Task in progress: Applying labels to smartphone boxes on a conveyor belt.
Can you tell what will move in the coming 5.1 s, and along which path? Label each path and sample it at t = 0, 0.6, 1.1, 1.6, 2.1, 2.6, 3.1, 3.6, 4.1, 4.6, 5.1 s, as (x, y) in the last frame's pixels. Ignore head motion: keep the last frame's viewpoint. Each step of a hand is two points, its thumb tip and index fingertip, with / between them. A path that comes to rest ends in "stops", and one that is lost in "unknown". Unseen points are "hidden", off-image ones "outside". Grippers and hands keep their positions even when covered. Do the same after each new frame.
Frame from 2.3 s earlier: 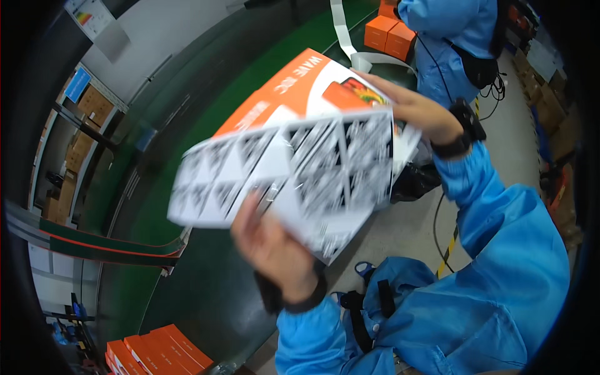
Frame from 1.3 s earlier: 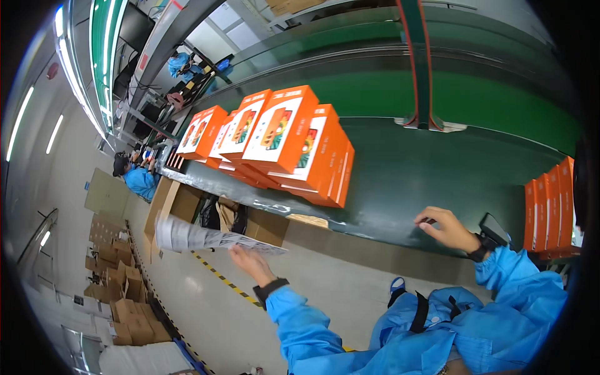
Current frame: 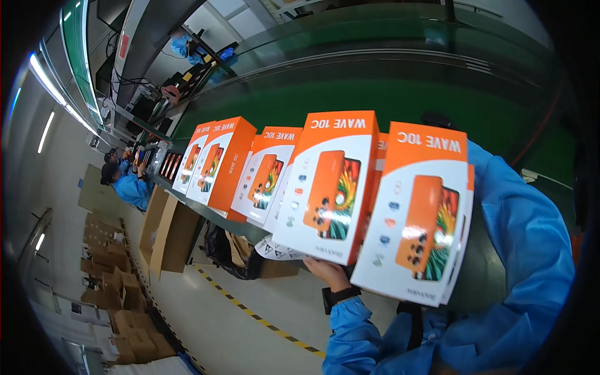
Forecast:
white sheet of triangular labels: (277, 249) (271, 235) (304, 244) (365, 259) (465, 272) (565, 246) hidden hidden hidden (541, 308) (547, 308)
orange and white phone box: (417, 214) (453, 237) (440, 243) (540, 249) hidden hidden hidden hidden hidden hidden hidden
orange and white phone box: (328, 186) (359, 212) (355, 217) (490, 237) (556, 248) hidden hidden hidden hidden hidden hidden
stack of orange and white phone boxes: (370, 220) (405, 228) (403, 241) (513, 232) hidden hidden hidden hidden hidden hidden hidden
left hand: (305, 252)/(308, 240) (307, 236)/(311, 226) (346, 229)/(350, 218) (435, 239)/(436, 228) (461, 266)/(484, 232) (568, 244)/(565, 231) unknown
right hand: (412, 152)/(402, 161) (410, 151)/(399, 163) (512, 222)/(500, 215) (552, 279)/(543, 266) unknown

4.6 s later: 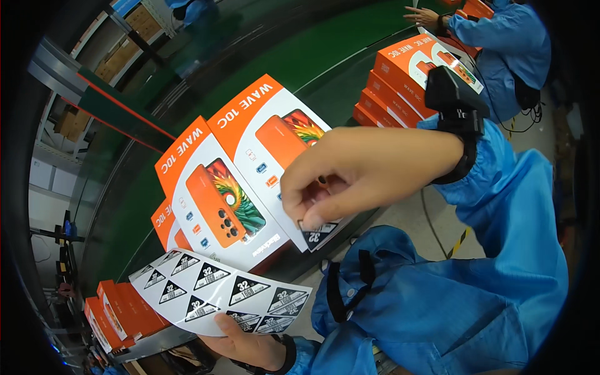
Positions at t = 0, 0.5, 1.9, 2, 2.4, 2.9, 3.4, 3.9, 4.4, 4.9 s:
white sheet of triangular labels: (220, 293) (218, 293) (215, 297) (221, 289) (205, 293) (192, 304) (162, 323) (139, 313) (172, 311) (204, 297)
black triangular 32 label: (317, 234) (305, 241) (295, 243) (303, 233) (303, 233) (303, 233) (303, 233) (303, 233) (303, 233) hidden
black triangular 32 label: hidden hidden hidden hidden hidden (217, 313) (213, 331) (199, 324) (213, 326) (225, 280)
left hand: (209, 317)/(193, 302) (226, 316)/(203, 300) (235, 319)/(209, 303) (237, 315)/(210, 300) (198, 330)/(191, 300) (194, 336)/(208, 308) (182, 330)/(197, 319) (172, 329)/(180, 328) (161, 327)/(173, 328) (192, 329)/(193, 312)
right hand: (311, 235)/(310, 225) (297, 236)/(300, 228) (303, 234)/(291, 194) (299, 215)/(291, 176) (272, 325)/(241, 317) (246, 325)/(212, 316) (236, 336)/(216, 324) (212, 336)/(188, 327) (208, 350)/(193, 342) (215, 278)/(220, 266)

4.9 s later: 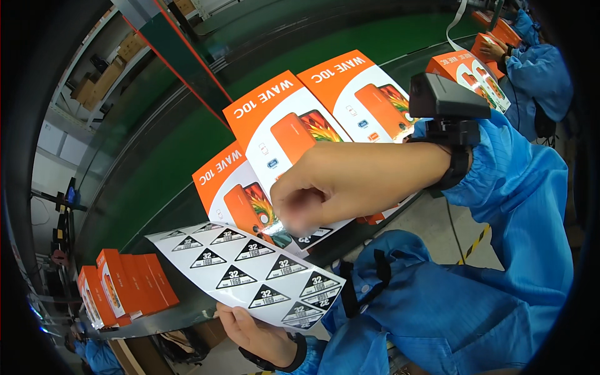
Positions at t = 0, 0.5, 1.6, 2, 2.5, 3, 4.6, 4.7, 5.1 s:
white sheet of triangular labels: (248, 270) (250, 269) (187, 281) (256, 182) (488, 69) (456, 136) (251, 269) (252, 270) (241, 275)
orange and white phone box: (366, 105) (366, 105) (366, 105) (382, 118) (502, 65) (488, 59) stops
orange and white phone box: (286, 136) (286, 136) (286, 136) (297, 140) (472, 55) (467, 64) stops
black triangular 32 label: hidden hidden hidden (380, 187) (520, 102) (511, 99) hidden hidden hidden
left hand: (230, 309)/(230, 289) (234, 307)/(227, 285) (202, 324)/(183, 289) (229, 219)/(234, 185) (492, 88)/(478, 75) (438, 140)/(423, 118) (242, 311)/(223, 276) (255, 307)/(232, 275) (282, 282)/(254, 268)
right hand: (301, 234)/(303, 221) (302, 239)/(305, 232) (302, 180)/(304, 148) (406, 127)/(390, 83) (511, 71)/(498, 52) (519, 88)/(516, 78) (320, 267)/(306, 263) (321, 271)/(307, 266) (325, 276)/(307, 259)

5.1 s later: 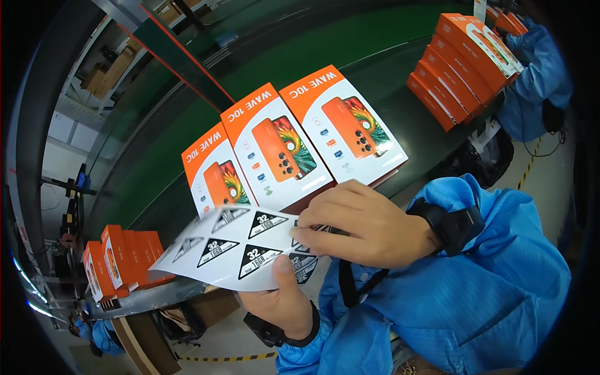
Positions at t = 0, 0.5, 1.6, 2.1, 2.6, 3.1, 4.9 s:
white sheet of triangular labels: (239, 247) (247, 253) (234, 243) (234, 243) (232, 244) (233, 243) (219, 230)
black triangular 32 label: (307, 236) (302, 217) (347, 183) (349, 188) (348, 190) (349, 190) (346, 182)
left hand: (279, 257)/(253, 242) (289, 248)/(259, 243) (249, 253)/(217, 252) (257, 260)/(230, 258) (258, 261)/(232, 260) (258, 262)/(235, 262) (241, 232)/(234, 226)
right hand: (323, 253)/(305, 234) (319, 235)/(309, 222) (348, 179)/(348, 176) (347, 181)/(352, 180) (345, 186)/(348, 182) (346, 184)/(349, 182) (277, 243)/(263, 227)

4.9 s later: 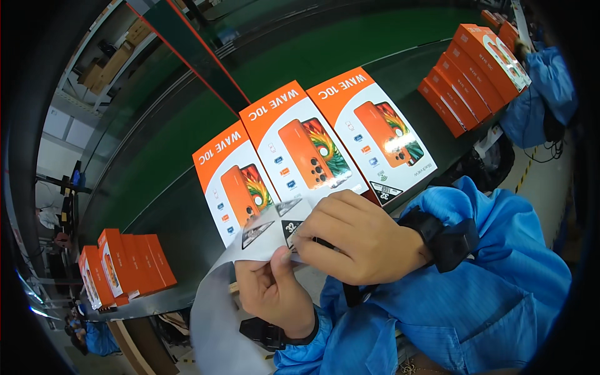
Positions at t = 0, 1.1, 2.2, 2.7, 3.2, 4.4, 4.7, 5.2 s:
white sheet of triangular labels: (248, 248) (238, 254) (237, 263) (241, 256) (275, 301) (262, 300) (261, 303) (266, 298)
black triangular 32 label: (293, 232) (298, 221) (295, 215) stops
black triangular 32 label: hidden hidden hidden (256, 235) (270, 293) (273, 290) (275, 294) (268, 287)
left hand: (275, 250)/(265, 243) (222, 284)/(216, 271) (228, 296)/(209, 278) (316, 343)/(313, 326) (243, 302)/(215, 290) (238, 300)/(232, 286) (229, 296)/(219, 279) (226, 289)/(225, 289)
right hand: (315, 260)/(302, 244) (301, 211)/(303, 208) (287, 218)/(284, 186) (256, 243)/(258, 231) (280, 307)/(248, 286) (268, 291)/(265, 280) (271, 294)/(267, 284) (265, 284)/(254, 270)

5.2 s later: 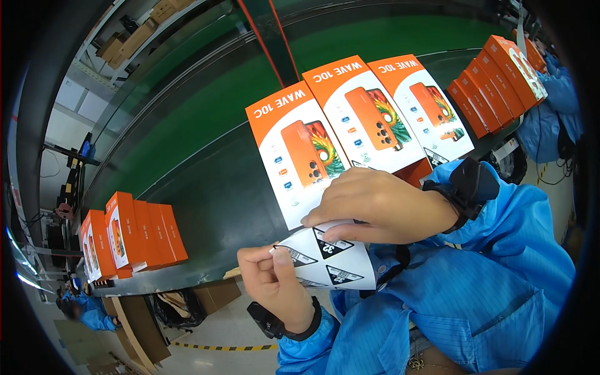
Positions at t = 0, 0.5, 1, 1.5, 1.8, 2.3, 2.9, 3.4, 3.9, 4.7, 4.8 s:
white sheet of triangular labels: (325, 258) (317, 260) (322, 268) (317, 279) (318, 283) (320, 287) (327, 289) (345, 274) (360, 253) (342, 250) (343, 249)
black triangular 32 label: (330, 244) (323, 231) (312, 177) (311, 188) (308, 168) (315, 168) (300, 180) (294, 190) (289, 189) (282, 185) (307, 184)
left hand: (277, 249)/(272, 251) (255, 235)/(250, 239) (253, 256)/(252, 262) (252, 272)/(250, 275) (255, 279)/(255, 283) (256, 284)/(257, 286) (254, 294)/(263, 280) (327, 279)/(315, 267) (357, 240)/(341, 247) (326, 244)/(311, 229) (323, 245)/(305, 219)
right hand: (329, 240)/(315, 225) (332, 218)/(327, 206) (333, 154)/(337, 161) (336, 164)/(340, 171) (349, 150)/(351, 157) (359, 143)/(365, 155) (342, 153)/(349, 162) (335, 164)/(339, 171) (325, 164)/(331, 170) (313, 159)/(307, 170) (328, 158)/(324, 169)

